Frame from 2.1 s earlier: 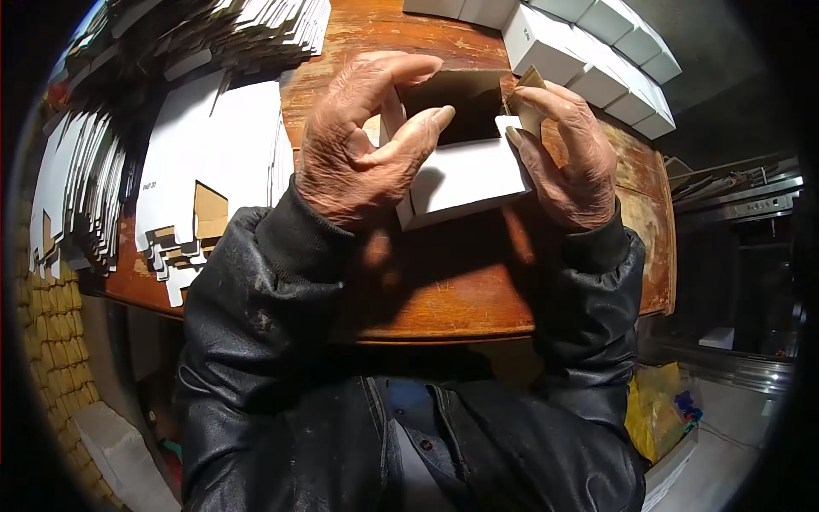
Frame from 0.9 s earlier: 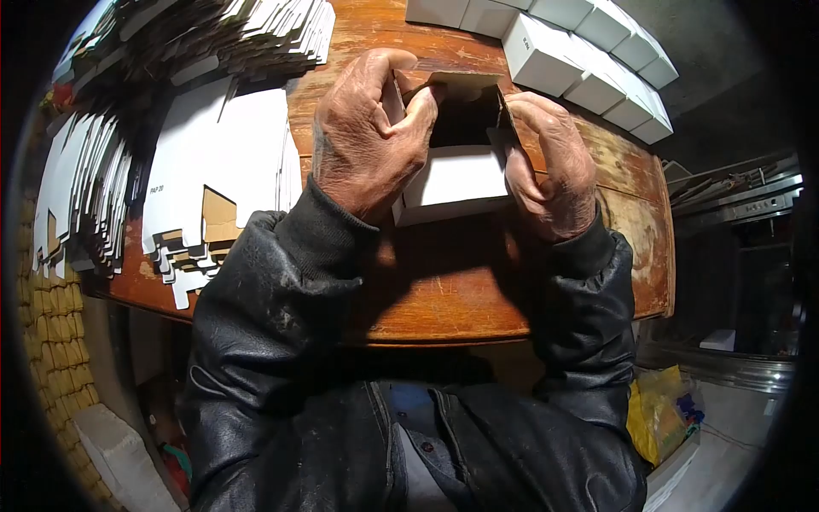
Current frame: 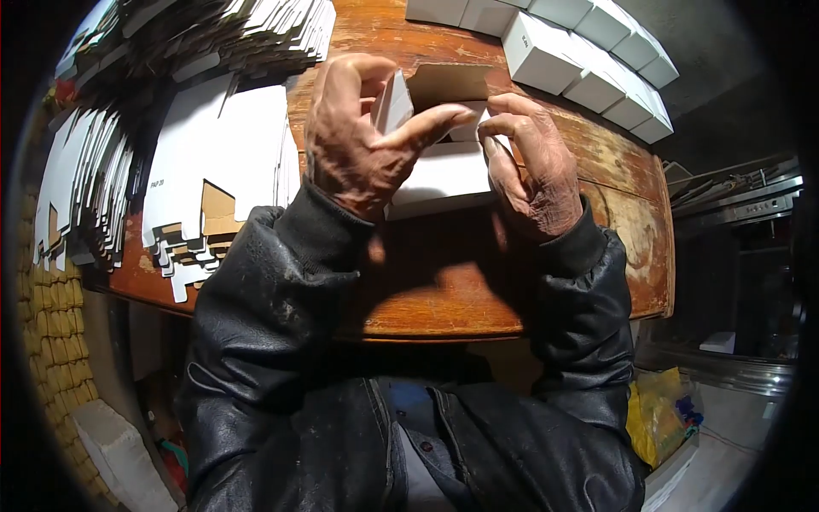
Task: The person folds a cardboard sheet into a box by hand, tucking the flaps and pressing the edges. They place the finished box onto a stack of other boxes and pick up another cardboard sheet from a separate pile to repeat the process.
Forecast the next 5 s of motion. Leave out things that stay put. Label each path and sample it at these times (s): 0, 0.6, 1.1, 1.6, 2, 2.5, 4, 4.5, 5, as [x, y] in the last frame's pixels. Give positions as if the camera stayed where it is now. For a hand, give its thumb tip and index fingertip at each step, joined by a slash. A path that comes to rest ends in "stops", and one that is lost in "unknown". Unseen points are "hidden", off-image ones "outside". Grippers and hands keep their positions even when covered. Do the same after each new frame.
white cardboard box: [442, 143] [446, 155] [450, 156] [452, 164] [449, 173] [454, 178] [457, 145] outside outside
left hand: [445, 113]/[387, 64] [427, 107]/[413, 90] [407, 126]/[421, 85] [394, 131]/[429, 111] [395, 133]/[433, 119] [414, 128]/[445, 119] [352, 68]/[341, 58] [428, 130]/[412, 91] [444, 159]/[439, 123]
right hand: [495, 143]/[492, 125] [505, 150]/[477, 106] [489, 133]/[480, 102] [490, 126]/[476, 99] [516, 130]/[462, 114] [469, 159]/[469, 121] [491, 202]/[488, 111] outside outside

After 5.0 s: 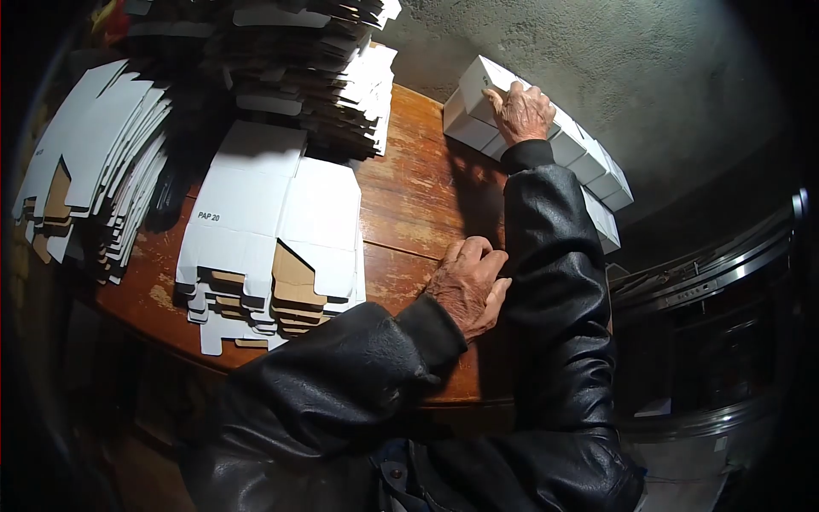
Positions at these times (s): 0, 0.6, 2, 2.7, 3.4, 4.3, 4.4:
white cardboard box blank: [273, 211] [273, 211] [277, 206] [493, 174] [475, 218] [498, 233] [488, 246]
left hand: [502, 281]/[502, 256] [499, 285]/[499, 262] [354, 223]/[349, 210] [483, 285]/[486, 268] [498, 213]/[452, 176] [495, 213]/[488, 196] [488, 207]/[483, 191]
right hand: [486, 93]/[512, 96] [491, 89]/[518, 89] [313, 236]/[305, 205] [524, 224]/[534, 206] [531, 268]/[534, 251] [513, 255]/[523, 234] [530, 254]/[541, 232]

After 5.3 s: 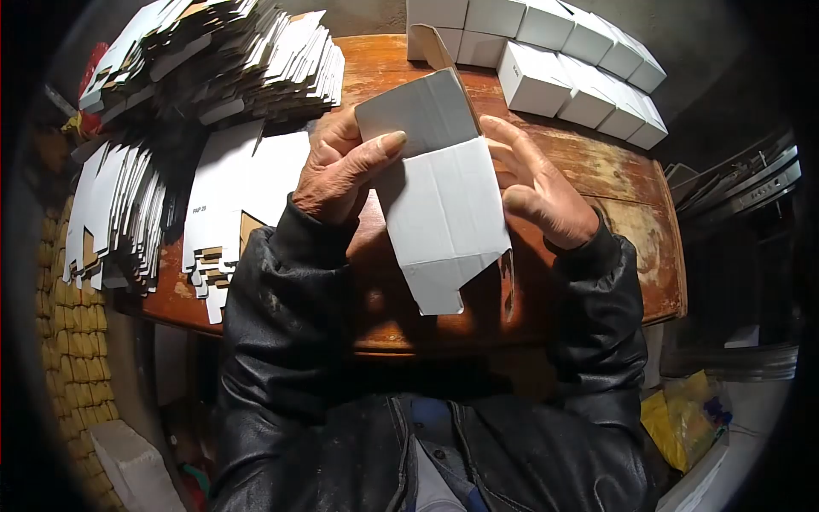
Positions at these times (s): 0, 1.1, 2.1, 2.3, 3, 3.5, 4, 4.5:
white cardboard box blank: [438, 192] [523, 167] [499, 168] [486, 160] [485, 197] [483, 212] [485, 212] [481, 218]
left hand: [394, 136]/[403, 123] [491, 261]/[511, 246] [427, 145]/[428, 123] [426, 149]/[428, 128] [459, 177]/[456, 153] [460, 157]/[469, 154] [447, 140]/[459, 136] [434, 137]/[441, 130]
right hand: [521, 191]/[488, 126] [703, 152]/[588, 51] [561, 161]/[545, 121] [551, 148]/[549, 91] [530, 171]/[527, 96] [520, 137]/[508, 147] [526, 137]/[517, 150] [511, 171]/[505, 159]

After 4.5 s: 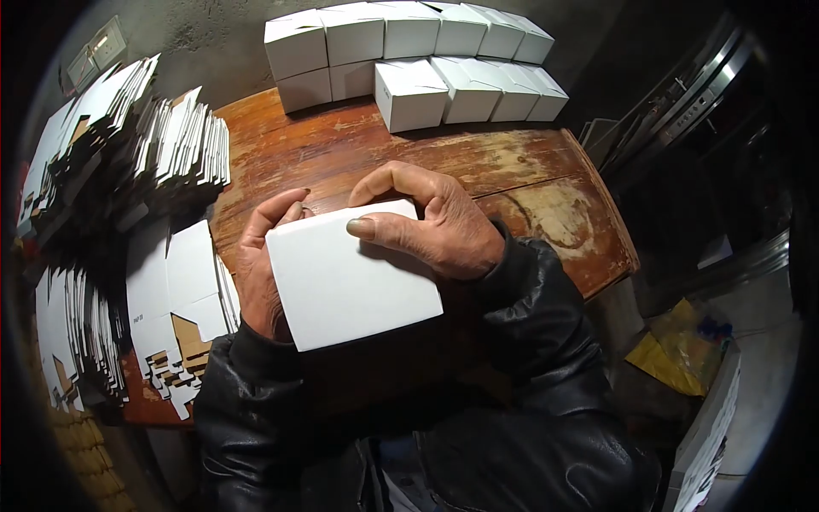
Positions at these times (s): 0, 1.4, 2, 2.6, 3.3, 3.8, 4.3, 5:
white cardboard box blank: [356, 275] [377, 249] [380, 257] [386, 269] [362, 263] [363, 262] [338, 245] [336, 226]
left hand: [294, 208]/[303, 195] [376, 339]/[296, 185] [385, 347]/[321, 198] [389, 324]/[364, 234] [273, 236]/[313, 209] [268, 234]/[312, 210] [233, 211]/[288, 186] [230, 207]/[285, 201]
right hand: [357, 229]/[360, 210] [392, 192]/[389, 197] [393, 194]/[385, 203] [384, 193]/[365, 173] [413, 168]/[405, 110] [480, 120]/[492, 69] [421, 148]/[409, 118] [389, 176]/[369, 184]

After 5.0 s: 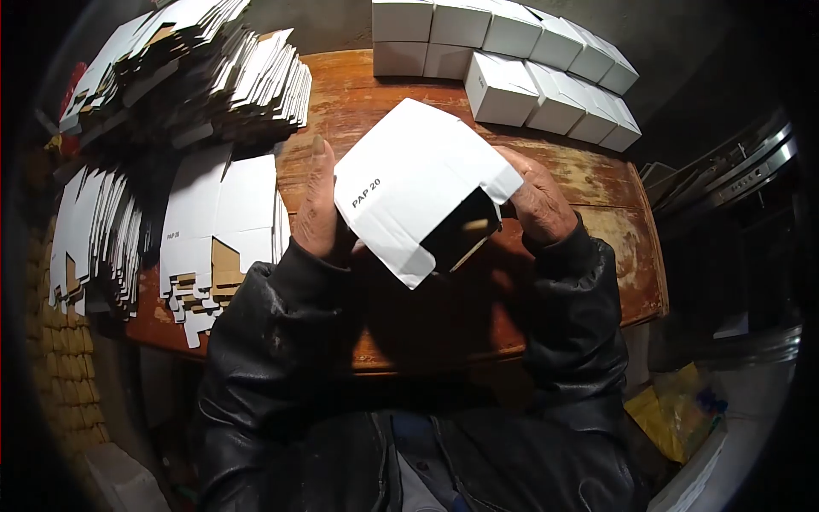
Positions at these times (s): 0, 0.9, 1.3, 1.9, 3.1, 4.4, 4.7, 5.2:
white cardboard box blank: [422, 189] [404, 214] [409, 211] [397, 212] [399, 218] [402, 218] [400, 216] [403, 226]
left hand: [319, 142]/[370, 154] [381, 178]/[364, 134] [381, 183]/[372, 154] [363, 182]/[375, 157] [371, 207]/[385, 185] [371, 191]/[386, 184] [370, 187]/[386, 182] [368, 200]/[370, 171]
right hand: [491, 156]/[463, 159] [458, 213]/[461, 157] [465, 189]/[465, 141] [444, 201]/[447, 168] [445, 213]/[443, 180] [453, 205]/[456, 177] [440, 219]/[458, 187] [461, 232]/[469, 201]

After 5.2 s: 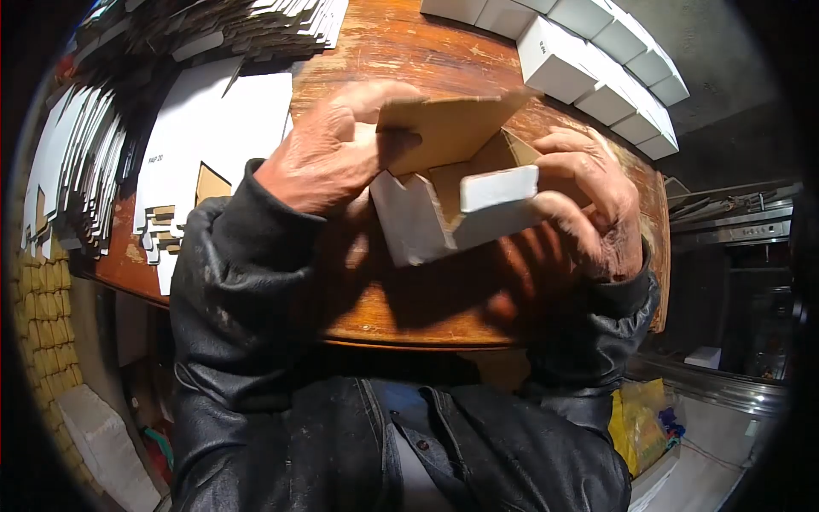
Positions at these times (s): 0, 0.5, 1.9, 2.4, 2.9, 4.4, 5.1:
white cardboard box blank: [456, 182] [455, 192] [487, 161] [504, 170] [495, 175] [494, 188] [489, 197]
left hand: [418, 140]/[420, 107] [428, 155]/[421, 85] [455, 183]/[448, 118] [460, 202]/[490, 135] [459, 201]/[473, 160] [470, 225]/[507, 182] [455, 198]/[497, 123]
right hand: [526, 206]/[540, 172] [501, 224]/[525, 159] [539, 209]/[549, 187] [536, 206]/[560, 187] [538, 239]/[554, 184] [531, 214]/[524, 186] [524, 267]/[522, 227]

